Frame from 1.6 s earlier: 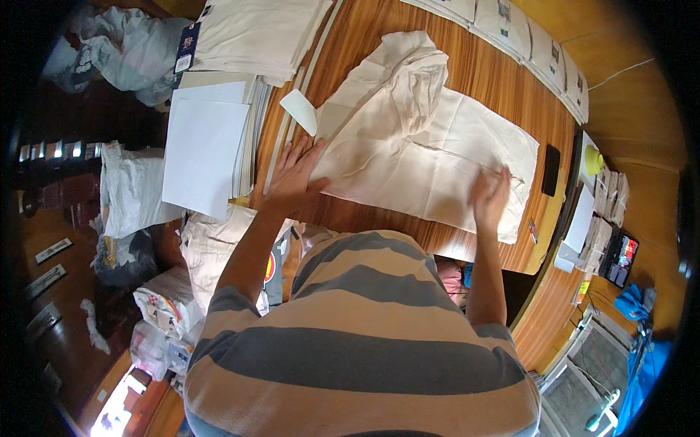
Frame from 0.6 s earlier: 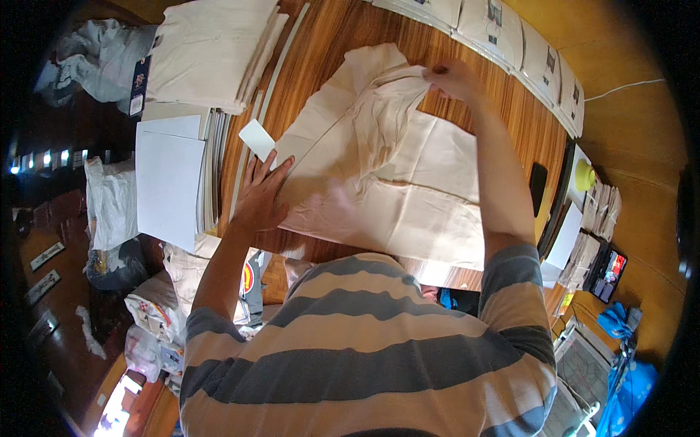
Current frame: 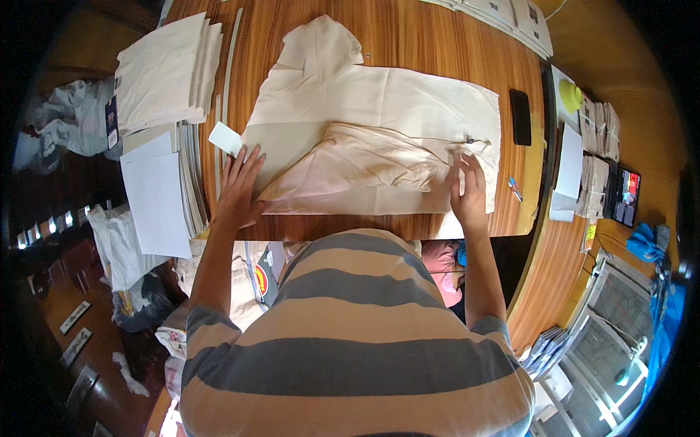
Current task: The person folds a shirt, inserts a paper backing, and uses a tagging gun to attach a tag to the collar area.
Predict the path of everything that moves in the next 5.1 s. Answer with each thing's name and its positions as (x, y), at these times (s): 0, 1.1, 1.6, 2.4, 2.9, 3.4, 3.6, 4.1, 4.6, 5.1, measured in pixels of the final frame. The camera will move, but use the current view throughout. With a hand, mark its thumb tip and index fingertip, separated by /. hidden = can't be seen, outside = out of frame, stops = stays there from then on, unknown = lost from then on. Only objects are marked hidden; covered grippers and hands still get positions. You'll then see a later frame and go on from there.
cream shirt with hang tag: (366, 142) (359, 157) (363, 188) (351, 176) (354, 181) (374, 194) (371, 190) (373, 185) (375, 169) (385, 170)
left hand: (260, 200)/(262, 155) (286, 96)/(270, 106) (263, 203)/(262, 196) (315, 189)/(273, 147) (308, 193)/(283, 137) (279, 208)/(272, 198) (283, 199)/(274, 189) (333, 193)/(338, 163) (369, 189)/(377, 169) (390, 197)/(389, 194)
right hand: (455, 178)/(459, 161) (472, 121)/(476, 104) (493, 207)/(491, 197) (393, 100)/(378, 90) (361, 130)/(360, 108) (404, 207)/(416, 203) (412, 192)/(423, 191) (406, 171)/(415, 152) (454, 212)/(463, 199) (469, 229)/(471, 219)

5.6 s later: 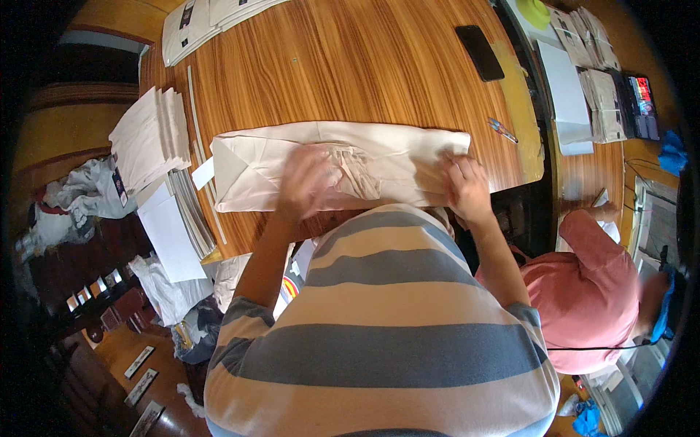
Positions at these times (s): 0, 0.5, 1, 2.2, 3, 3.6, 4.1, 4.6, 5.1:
cream shirt with hang tag: (345, 164) (332, 166) (326, 163) (337, 135) (337, 133) (363, 157) (349, 122) (358, 113) (407, 122)
left hand: (329, 180)/(327, 162) (297, 163)/(292, 137) (308, 168)/(296, 137) (392, 233)/(399, 211) (372, 205)/(361, 163) (381, 244)/(386, 200) (324, 130)/(324, 139) (393, 116)/(373, 97) (375, 109)/(357, 103)
right hand: (441, 178)/(441, 156) (418, 153)/(434, 130) (381, 152)/(376, 131) (432, 216)/(412, 196) (372, 132)/(379, 124) (428, 217)/(404, 199) (378, 104)/(389, 106) (408, 101)/(424, 81) (432, 149)/(438, 156)

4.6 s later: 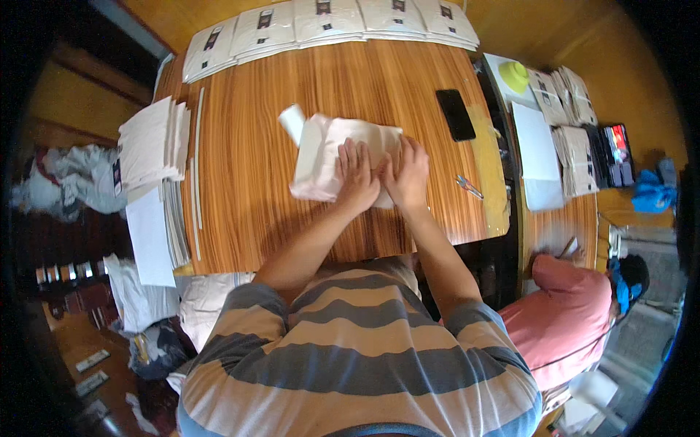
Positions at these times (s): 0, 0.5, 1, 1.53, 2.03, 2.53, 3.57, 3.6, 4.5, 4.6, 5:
cream shirt with hang tag: (345, 160) (387, 176) (388, 126) (356, 191) (359, 197) (360, 191) (354, 196) stops
left hand: (376, 168)/(361, 148) (361, 159)/(346, 152) (346, 113)/(353, 118) (315, 212)/(310, 209) (319, 254)/(318, 244) (319, 241)/(317, 238) (319, 248)/(315, 251) (320, 251)/(314, 253) (314, 241)/(310, 236) (315, 241)/(311, 234) (316, 252)/(314, 247)
right hand: (390, 154)/(406, 138) (406, 203)/(411, 211) (429, 139)/(429, 149) (390, 221)/(402, 216) (387, 258)/(395, 244) (393, 243)/(397, 241) (391, 241)/(398, 245) (391, 243)/(400, 245) (392, 244)/(399, 238) (395, 240)/(399, 233) (399, 245)/(400, 237)

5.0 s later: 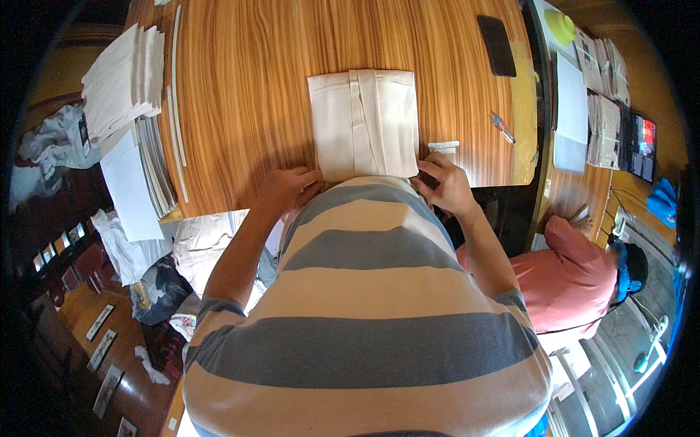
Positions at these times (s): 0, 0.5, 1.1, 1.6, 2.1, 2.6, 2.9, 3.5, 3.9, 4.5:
left hand: (320, 183)/(317, 177) (325, 194)/(324, 189) (370, 144)/(359, 97) (371, 145)/(361, 100) (379, 161)/(357, 98) (379, 165)/(356, 97) (372, 159)/(353, 94) (381, 162)/(360, 95) (380, 161)/(363, 93) (372, 161)/(359, 95)
right hand: (416, 178)/(418, 170) (416, 190)/(420, 186) (418, 141)/(423, 139) (377, 77)/(386, 69) (392, 71)/(397, 64) (411, 89)/(429, 95) (390, 166)/(404, 168) (392, 189)/(398, 183) (399, 188)/(408, 185) (405, 194)/(405, 183)

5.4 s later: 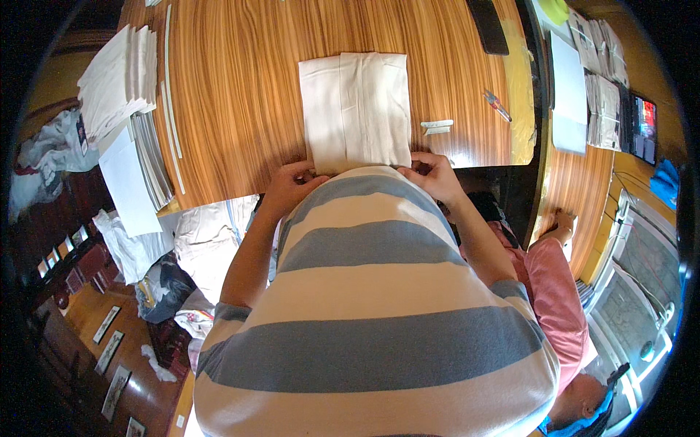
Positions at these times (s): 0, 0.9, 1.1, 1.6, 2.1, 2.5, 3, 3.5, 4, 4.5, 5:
cream shirt with hang tag: (355, 111) (358, 114) (358, 112) (360, 111) (359, 108) (359, 109) (361, 109) (359, 119) (362, 113) (307, 117) (307, 120)
left hand: (326, 180)/(320, 174) (319, 183)/(313, 182) (328, 133)/(312, 125) (378, 147)/(372, 92) (380, 148)/(371, 94) (380, 149)/(370, 96) (379, 145)/(371, 91) (330, 184)/(342, 154) (303, 137)/(309, 145) (251, 118)/(262, 123) (318, 172)/(318, 162)
right hand: (402, 170)/(402, 165) (406, 176)/(411, 175) (416, 138)/(419, 140) (361, 60)/(347, 54) (370, 42)/(365, 35) (362, 59)/(360, 53) (441, 12)/(442, 14) (406, 171)/(388, 152) (429, 101)/(431, 88) (366, 77)/(382, 70) (366, 152)/(371, 153)

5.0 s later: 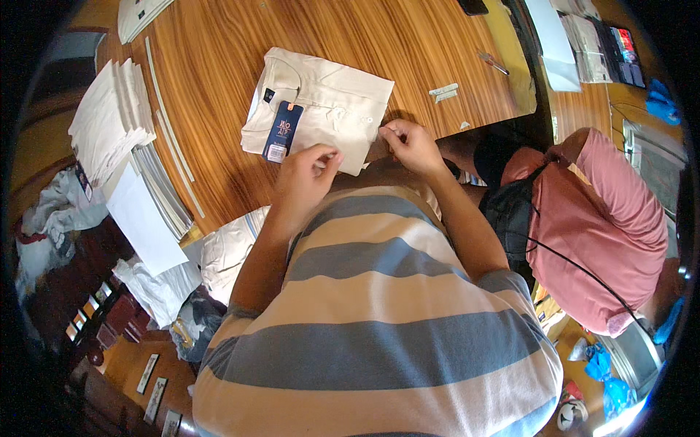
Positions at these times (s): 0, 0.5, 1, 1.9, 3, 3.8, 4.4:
small thread snips: (493, 63) (492, 63) (481, 60) (359, 123) (400, 127) (365, 136) (387, 118)
left hand: (341, 159)/(338, 149) (352, 127)/(351, 124) (341, 131)/(335, 130) (346, 134)/(338, 131) (349, 168)/(335, 162) (363, 149)/(359, 149) (349, 172)/(344, 170)
right hand: (382, 133)/(386, 134) (491, 60)/(499, 50) (480, 64)/(486, 59) (367, 131)/(367, 118) (396, 136)/(401, 120) (372, 150)/(374, 134) (384, 123)/(395, 112)

